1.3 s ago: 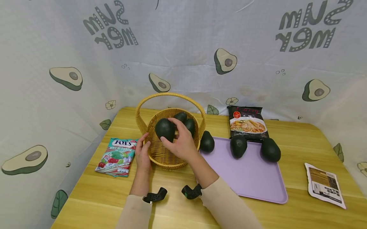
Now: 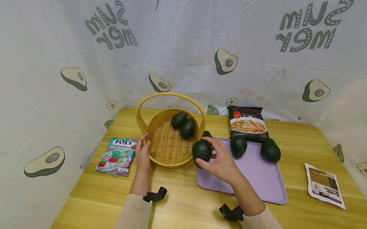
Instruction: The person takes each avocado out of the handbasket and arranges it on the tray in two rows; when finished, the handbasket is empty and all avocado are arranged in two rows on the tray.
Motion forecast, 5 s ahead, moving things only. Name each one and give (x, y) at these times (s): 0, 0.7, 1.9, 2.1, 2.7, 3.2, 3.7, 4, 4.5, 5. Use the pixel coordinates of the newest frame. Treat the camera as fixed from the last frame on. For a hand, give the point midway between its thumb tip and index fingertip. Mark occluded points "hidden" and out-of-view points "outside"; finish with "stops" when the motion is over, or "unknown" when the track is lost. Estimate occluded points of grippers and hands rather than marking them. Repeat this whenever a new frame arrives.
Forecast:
dark green avocado: (202, 152) (206, 167) (204, 173) stops
dark green avocado: (188, 128) (188, 128) (188, 128) (188, 128) (188, 128) (188, 128) (188, 128) (187, 128) (179, 136) (174, 144)
right hand: (206, 150) (210, 164) (210, 165) (212, 162) (211, 156) (195, 146) (182, 129) (183, 124) (179, 130) (174, 143)

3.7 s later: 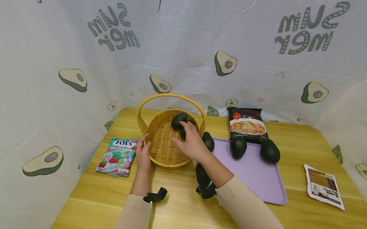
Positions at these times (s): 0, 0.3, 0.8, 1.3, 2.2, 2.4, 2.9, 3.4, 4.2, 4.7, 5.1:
dark green avocado: (188, 128) (187, 129) (180, 137) (174, 144) (173, 144) (173, 143) (176, 141) (189, 146) (215, 154) (230, 166) (241, 177)
right hand: (183, 130) (183, 125) (180, 131) (174, 144) (173, 144) (174, 143) (179, 141) (193, 145) (220, 152) (235, 162) (244, 174)

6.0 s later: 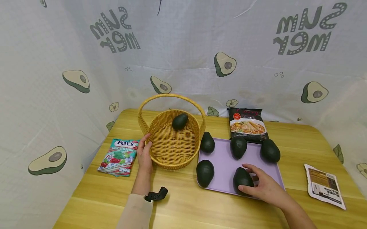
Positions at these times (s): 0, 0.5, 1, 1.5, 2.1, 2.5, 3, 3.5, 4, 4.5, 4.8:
dark green avocado: (179, 122) (179, 122) (179, 122) (179, 122) (179, 122) (179, 122) (179, 122) (180, 120) (174, 129) (170, 132) (168, 130)
right hand: (247, 177) (248, 174) (239, 163) (211, 160) (183, 147) (177, 130) (182, 119) (185, 117) (181, 126) (173, 131) (172, 128)

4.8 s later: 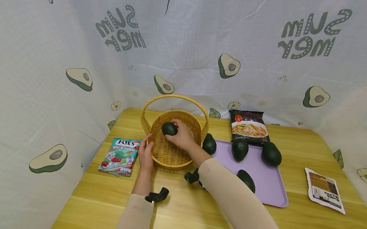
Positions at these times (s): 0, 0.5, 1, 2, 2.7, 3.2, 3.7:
dark green avocado: (170, 130) (168, 125) (172, 126) (217, 146) (260, 160) (278, 180) (281, 189)
right hand: (174, 129) (173, 123) (178, 124) (223, 144) (267, 157) (284, 175) (287, 184)

